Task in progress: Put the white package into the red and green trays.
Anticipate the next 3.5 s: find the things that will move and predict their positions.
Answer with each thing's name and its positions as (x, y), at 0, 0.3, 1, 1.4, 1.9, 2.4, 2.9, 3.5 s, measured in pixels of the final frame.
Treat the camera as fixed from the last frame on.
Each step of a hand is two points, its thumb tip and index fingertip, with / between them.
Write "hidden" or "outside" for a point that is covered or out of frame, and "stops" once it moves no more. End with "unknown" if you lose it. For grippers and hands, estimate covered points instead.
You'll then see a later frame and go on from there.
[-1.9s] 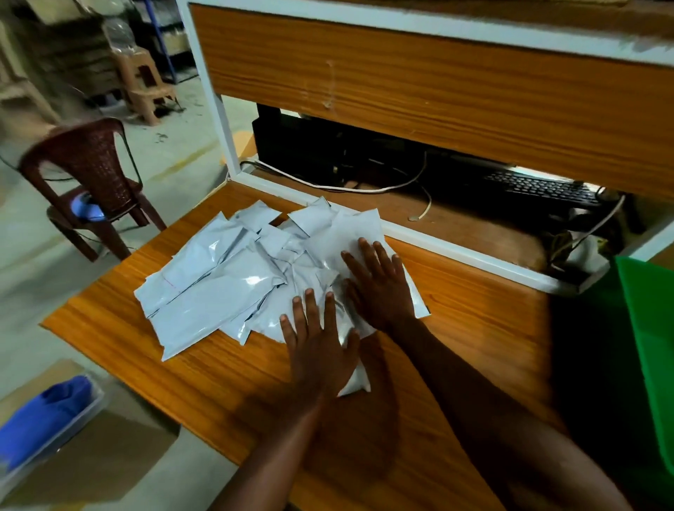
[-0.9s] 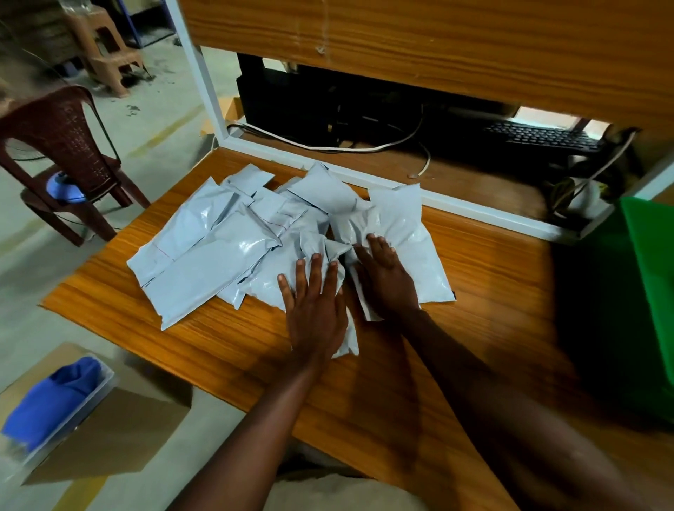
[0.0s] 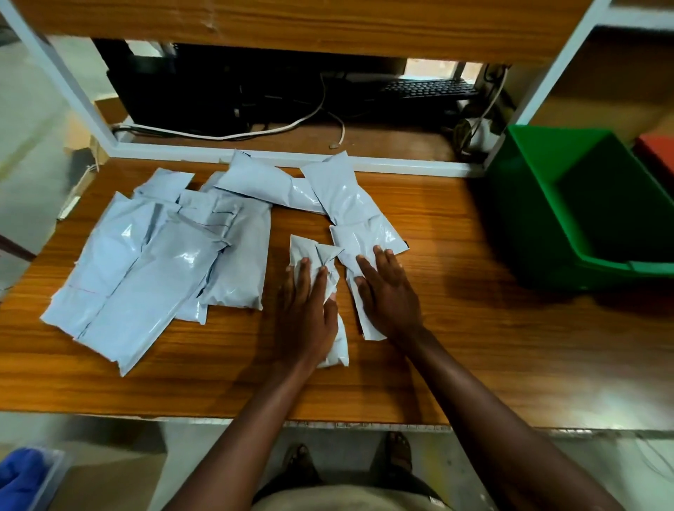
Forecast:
white plastic package: (363, 276) (368, 276) (444, 280) (632, 283) outside outside outside (672, 222)
white plastic package: (318, 300) (318, 301) (360, 290) (511, 272) outside outside outside outside
left hand: (328, 298)/(321, 268) (329, 299)/(320, 270) (372, 284)/(370, 248) (528, 263)/(519, 221) outside outside outside outside
right hand: (360, 279)/(361, 257) (362, 280)/(364, 256) (443, 284)/(445, 256) (649, 289)/(645, 254) outside outside outside (666, 219)/(668, 201)

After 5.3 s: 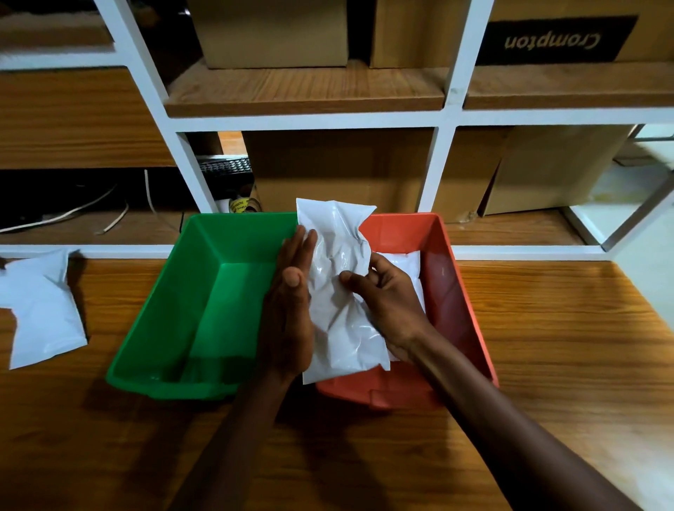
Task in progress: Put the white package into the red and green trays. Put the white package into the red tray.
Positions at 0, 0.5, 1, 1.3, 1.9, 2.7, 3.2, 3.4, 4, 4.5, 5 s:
white plastic package: (339, 290) (371, 286) (361, 301) (362, 302) (361, 313) (350, 313) stops
white plastic package: (44, 308) (44, 308) (44, 308) (44, 308) (44, 308) (44, 308) (44, 308) (44, 308) (41, 304) (93, 310) (103, 319)
white plastic package: outside outside outside outside outside outside outside outside outside (2, 279) (21, 288)
right hand: (342, 277)/(342, 263) (372, 275)/(379, 260) (361, 291)/(383, 289) (348, 286)/(377, 297) (347, 311)/(357, 281) outside/(210, 456) outside outside outside/(7, 288) (22, 310)/(55, 284) (28, 316)/(67, 290)

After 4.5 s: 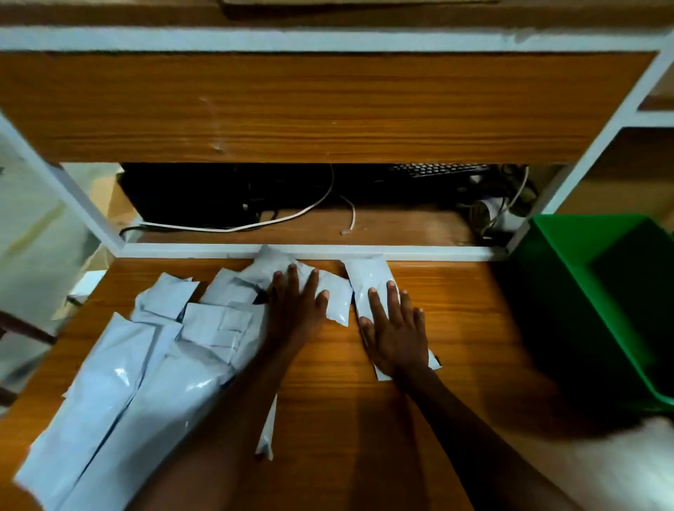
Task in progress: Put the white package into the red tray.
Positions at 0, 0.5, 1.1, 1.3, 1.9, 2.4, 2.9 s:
white plastic package: (385, 316) (402, 326) (463, 339) (531, 366) outside outside outside
white plastic package: (298, 282) (328, 293) (370, 310) (426, 327) outside outside outside
left hand: (325, 292)/(312, 270) (357, 307)/(342, 280) (386, 330)/(384, 298) (445, 355)/(443, 312) outside outside outside
right hand: (364, 318)/(374, 289) (374, 324)/(391, 295) (449, 344)/(464, 311) (520, 376)/(545, 337) outside outside outside

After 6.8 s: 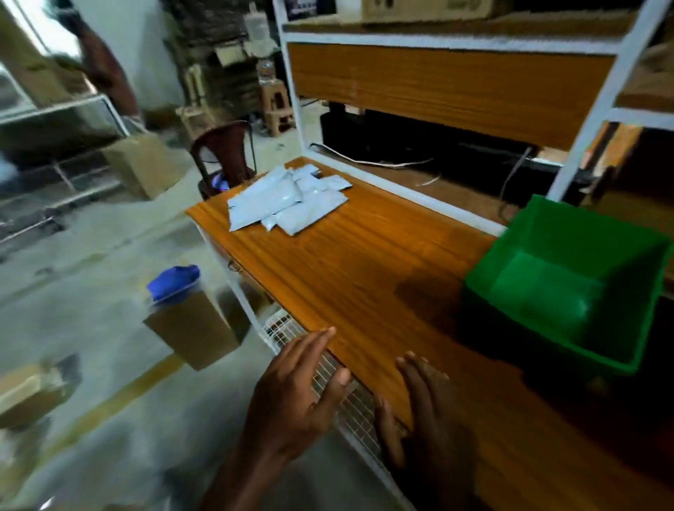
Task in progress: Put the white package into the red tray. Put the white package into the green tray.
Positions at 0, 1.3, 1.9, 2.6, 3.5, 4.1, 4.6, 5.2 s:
white plastic package: (312, 211) (289, 196) (281, 202) (278, 258) (548, 358) (584, 264) (575, 295) (579, 300)
white plastic package: (265, 203) (253, 192) (247, 197) (251, 216) (452, 275) (506, 232) (512, 234) (527, 235)
left hand: (345, 371)/(338, 325) (271, 212)/(285, 197) (266, 215)/(280, 200) (277, 238)/(299, 224) (484, 282)/(517, 252) (526, 225)/(538, 195) (533, 229)/(544, 211) (551, 227)/(562, 209)
right hand: (407, 405)/(424, 367) (299, 189)/(319, 193) (288, 212)/(307, 204) (293, 271)/(316, 264) (534, 364)/(605, 346) (559, 266)/(581, 242) (557, 295)/(584, 284) (588, 231)/(588, 228)

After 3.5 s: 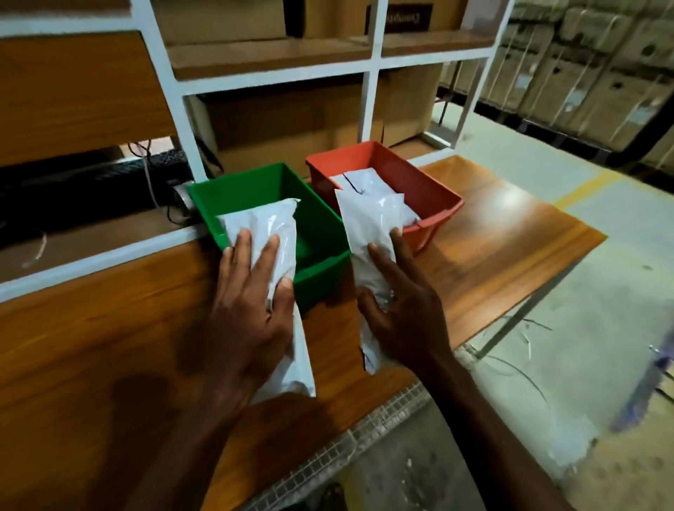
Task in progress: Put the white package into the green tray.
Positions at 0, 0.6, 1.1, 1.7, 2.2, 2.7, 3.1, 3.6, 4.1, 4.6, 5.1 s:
white plastic package: (375, 276) (283, 208) (285, 233) stops
white plastic package: (269, 298) (234, 227) (235, 225) (244, 217) (267, 216) (254, 234) (259, 251) (260, 257) (254, 249) stops
left hand: (284, 276)/(273, 232) (235, 210)/(215, 180) (241, 209)/(225, 191) (249, 198)/(234, 181) (249, 173)/(247, 165) (213, 196)/(207, 184) (204, 199)/(194, 194) (204, 199)/(194, 196) (206, 248)/(188, 227) outside unknown
right hand: (361, 289)/(372, 240) (269, 222)/(261, 196) (276, 242)/(277, 222) (268, 185)/(260, 183) (254, 222)/(262, 190) (249, 223)/(255, 199) (245, 243)/(251, 221) (241, 258)/(242, 236) (252, 229)/(249, 212) outside/(149, 460) outside

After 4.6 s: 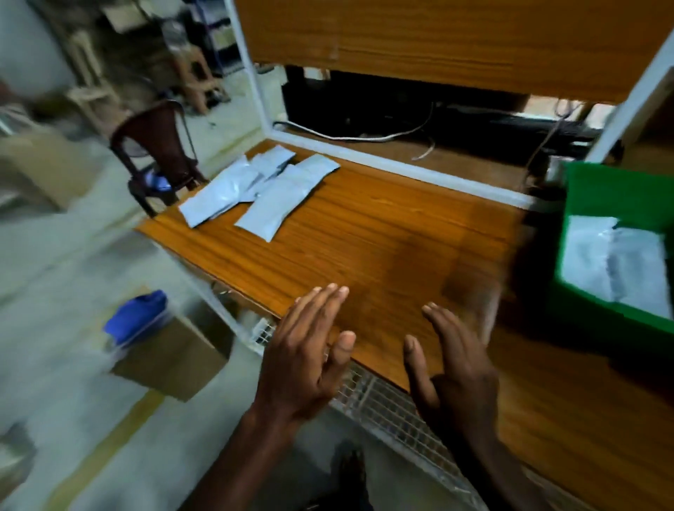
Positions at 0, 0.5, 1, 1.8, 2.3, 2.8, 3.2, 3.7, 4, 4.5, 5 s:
white plastic package: (276, 203) (276, 203) (276, 203) (269, 203) (276, 272) (358, 430) outside outside outside outside (644, 245)
white plastic package: (218, 192) (218, 192) (218, 192) (215, 188) (236, 217) (310, 319) (428, 413) outside outside (665, 238) (591, 188)
left hand: (345, 326)/(347, 291) (168, 264)/(177, 232) (207, 199)/(221, 181) (221, 193)/(235, 177) (242, 230)/(264, 211) (318, 343)/(354, 322) (439, 451)/(493, 425) outside outside outside (623, 185)/(616, 154)
right hand: (412, 339)/(423, 311) (210, 259)/(237, 237) (236, 200)/(264, 187) (247, 192)/(272, 189) (252, 255)/(279, 249) (325, 395)/(365, 398) outside outside outside outside (623, 244)/(635, 224)

